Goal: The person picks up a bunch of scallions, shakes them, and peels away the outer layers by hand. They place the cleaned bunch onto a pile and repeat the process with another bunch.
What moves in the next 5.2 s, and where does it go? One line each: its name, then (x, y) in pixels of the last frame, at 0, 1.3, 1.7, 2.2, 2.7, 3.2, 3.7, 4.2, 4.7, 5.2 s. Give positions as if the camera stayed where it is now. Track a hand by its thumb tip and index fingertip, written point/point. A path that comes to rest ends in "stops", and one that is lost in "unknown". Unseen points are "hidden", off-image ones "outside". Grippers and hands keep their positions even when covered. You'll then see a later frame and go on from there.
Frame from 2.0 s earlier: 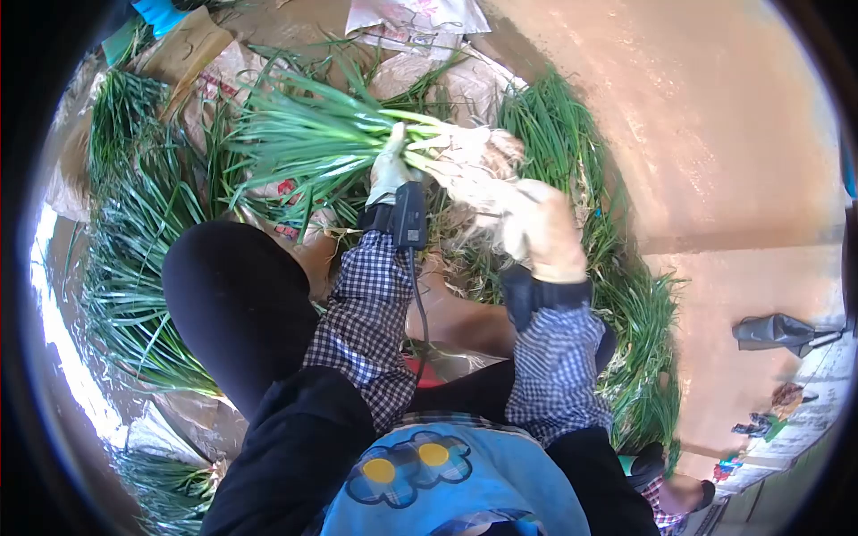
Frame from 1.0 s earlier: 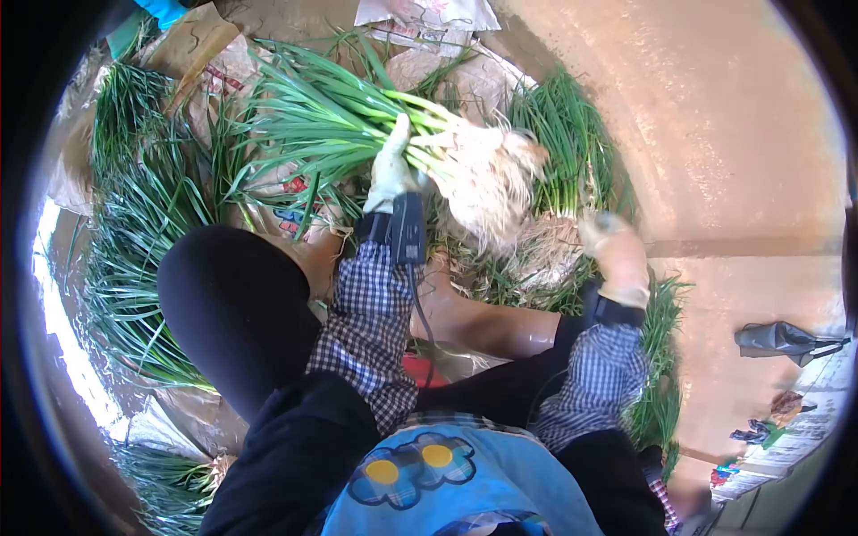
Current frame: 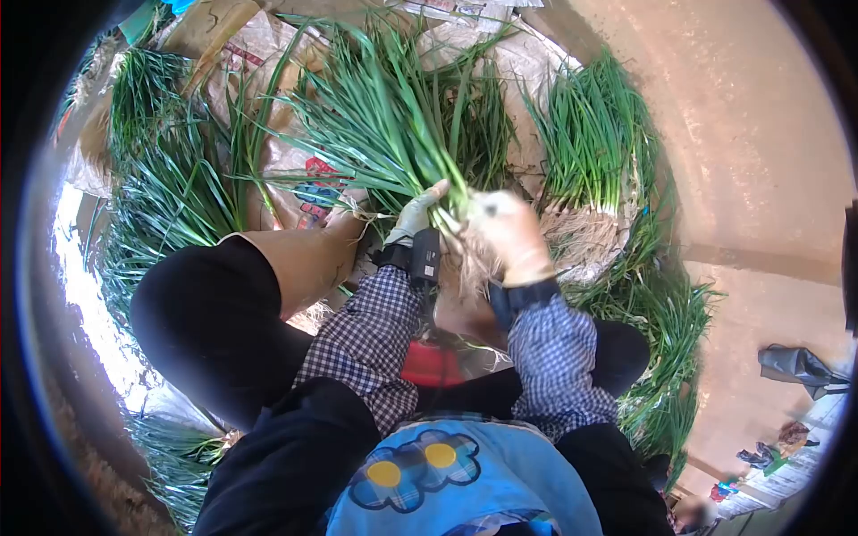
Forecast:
large bunch of scallions: (416, 167) (414, 166) (413, 154) (418, 138) (420, 142) (408, 154) (412, 162) (399, 154) (405, 159) (397, 142)
left hand: (441, 183)/(458, 186) (417, 184)/(441, 180) (417, 162)/(455, 163) (448, 134)/(468, 133) (451, 142)/(467, 138) (428, 167)/(463, 170) (427, 182)/(459, 179) (404, 179)/(441, 169) (393, 174)/(440, 167) (421, 170)/(443, 168)
right hand: (475, 211)/(473, 200) (462, 201)/(466, 195) (561, 178)/(553, 192) (487, 280)/(499, 271) (540, 259)/(545, 268) (455, 231)/(457, 219) (476, 197)/(475, 195) (442, 187)/(434, 179) (584, 159)/(585, 160) (455, 158)/(465, 168)

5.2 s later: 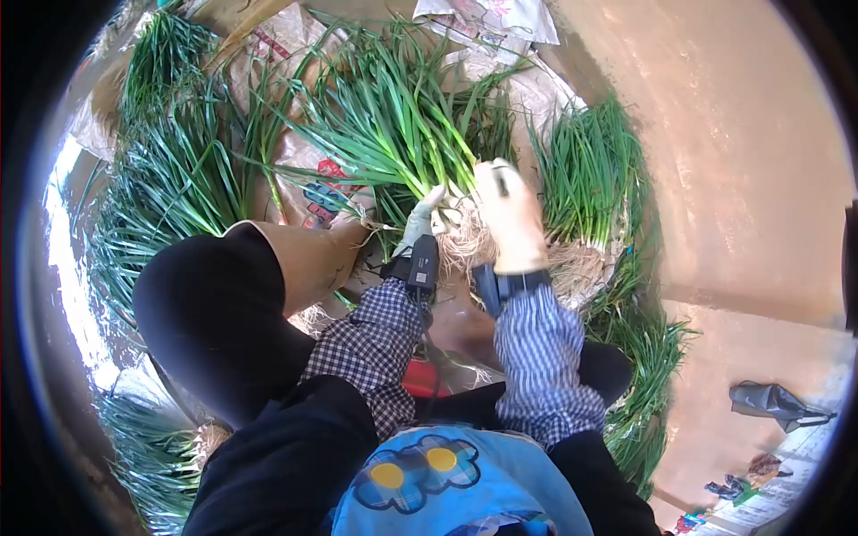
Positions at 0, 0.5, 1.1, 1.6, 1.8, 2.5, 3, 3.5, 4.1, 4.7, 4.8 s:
large bunch of scallions: (418, 158) (427, 152) (502, 54) hidden hidden hidden (136, 323) (171, 323) stops
left hand: (438, 189)/(458, 189) (429, 174)/(474, 175) outside unknown
right hand: (476, 182)/(481, 192) (489, 222)/(490, 219) (664, 261)/(663, 228) (579, 164)/(623, 99) outside (500, 171)/(499, 139) (533, 197)/(525, 192) (511, 194)/(509, 185) (516, 189)/(511, 184) (697, 324)/(696, 316) (668, 348)/(666, 344)

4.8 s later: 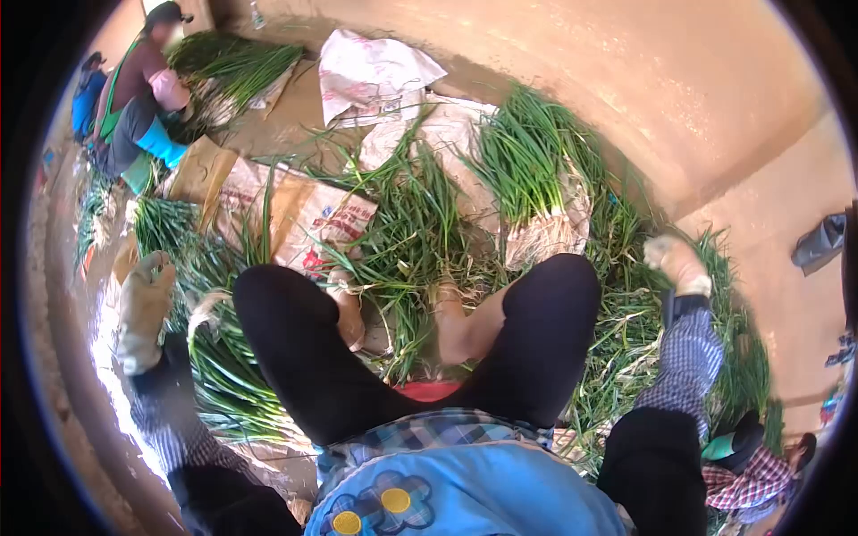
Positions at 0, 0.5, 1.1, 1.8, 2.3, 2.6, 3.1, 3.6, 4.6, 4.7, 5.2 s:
small bunch of thick scallions: hidden (225, 327) (186, 361) (340, 293) (446, 250) (444, 240) (414, 228) (407, 242) (397, 217) (409, 224) (413, 207)
left hand: (167, 267)/(163, 265) (247, 339)/(260, 347) (206, 359)/(215, 359) (209, 102)/(222, 101) (473, 241)/(475, 249) (470, 231)/(474, 237) (451, 218)/(455, 223) (461, 227)/(466, 236) (419, 224)/(423, 236) (432, 233)/(437, 244) (429, 215)/(435, 222)
right hand: (647, 248)/(647, 247) (514, 315)/(519, 307) (400, 290)/(406, 279) (557, 215)/(571, 204) (575, 230)/(582, 215) (537, 214)/(542, 217) (469, 247)/(471, 252) (506, 217)/(514, 224) (430, 249)/(436, 263) (442, 232)/(443, 243) (452, 226)/(457, 236)

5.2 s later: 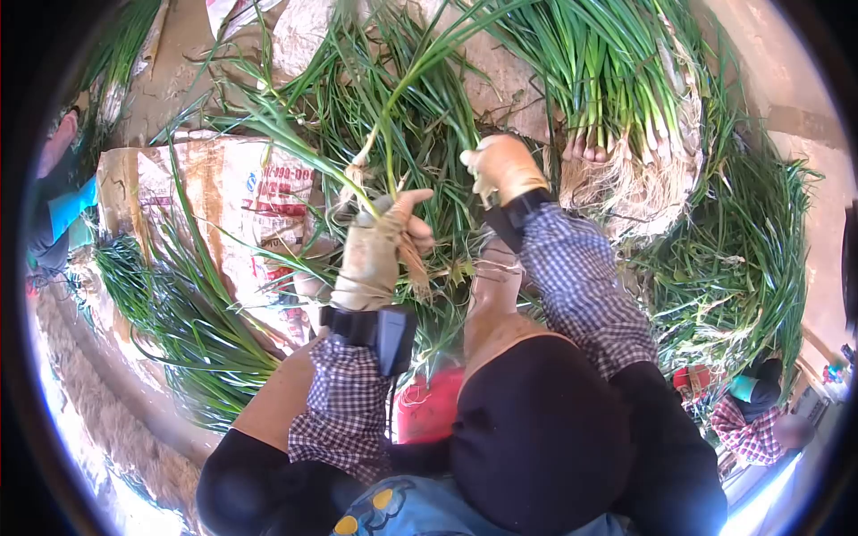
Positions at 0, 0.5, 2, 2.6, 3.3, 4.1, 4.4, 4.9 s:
small bunch of thick scallions: (369, 181) (422, 199) (415, 205) (415, 192) (450, 184) (623, 241) (588, 168) hidden
few thin scallions: hidden hidden hidden hidden hidden (763, 153) (814, 314) (693, 474)
left hand: (408, 196)/(426, 194) (479, 228)/(489, 237) (457, 236)/(466, 239) (444, 214)/(463, 211) (485, 215)/(488, 221) (606, 297)/(596, 294) (567, 229)/(569, 208) (711, 199)/(694, 182)
right hand: (464, 155)/(475, 167) (448, 175)/(464, 190) (448, 178)/(465, 187) (482, 168)/(489, 176) (505, 169)/(514, 181) (702, 212)/(669, 218) (820, 307)/(804, 284) (675, 474)/(676, 468)

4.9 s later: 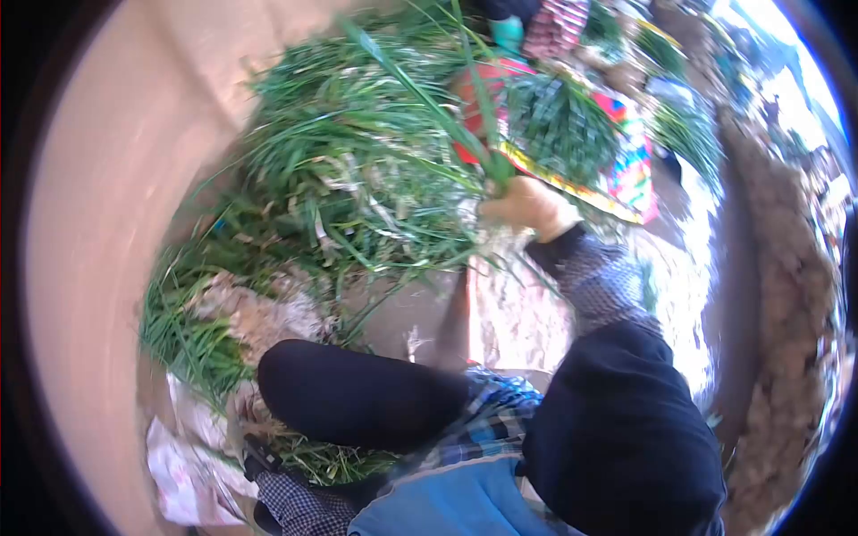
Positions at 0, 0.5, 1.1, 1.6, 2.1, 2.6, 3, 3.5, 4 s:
small bunch of thick scallions: hidden hidden hidden (266, 488) (271, 475) (270, 464) (263, 454) (253, 470) (249, 485)
few thin scallions: (493, 163) (654, 360) hidden hidden hidden hidden hidden hidden hidden
left hand: (213, 389)/(218, 378) (224, 338)/(231, 332) (208, 423)/(209, 415) (276, 490)/(278, 481) (288, 474)/(290, 475) (270, 459)/(277, 446) (269, 443)/(274, 440) (263, 473)/(265, 470) (245, 485)/(246, 477)
right hand: (485, 210)/(492, 198) (636, 373)/(644, 377) (521, 243)/(526, 237) (237, 431)/(245, 429) (274, 477)/(281, 469) (267, 382)/(276, 376) (263, 431)/(280, 430) (313, 445)/(317, 440) (308, 456)/(315, 439)

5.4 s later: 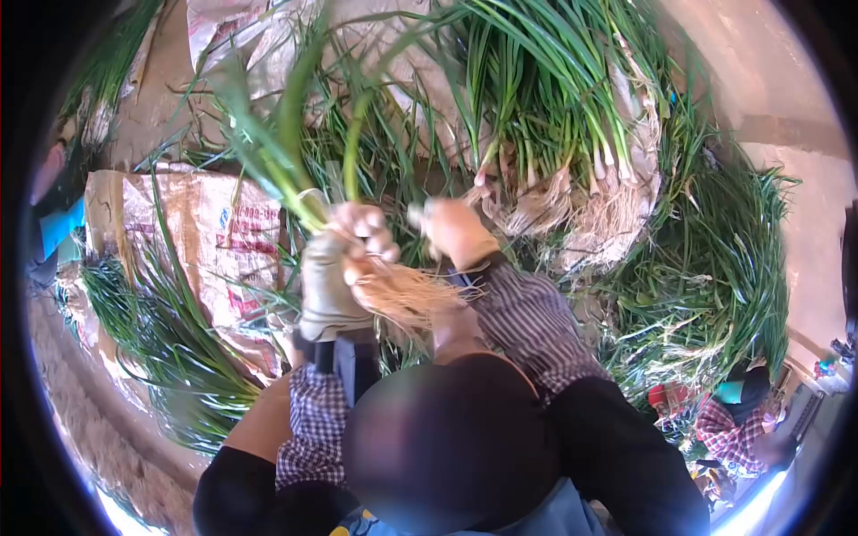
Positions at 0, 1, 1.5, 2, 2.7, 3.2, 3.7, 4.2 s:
small bunch of thick scallions: (315, 181) (389, 212) (367, 205) (342, 196) (391, 202) (379, 182) (412, 199) (358, 191)
left hand: (347, 213)/(356, 214) (428, 255)/(432, 250) (362, 247)/(375, 252) (333, 235)/(351, 247) (433, 246)/(444, 249) (394, 226)/(402, 233) (458, 231)/(481, 233) (363, 218)/(389, 180)
right hand: (408, 212)/(429, 236) (401, 224)/(423, 225) (436, 225)/(433, 210) (406, 197)/(404, 208) (433, 198)/(416, 235) (493, 152)/(500, 154) (479, 266)/(477, 252) (577, 155)/(591, 160)

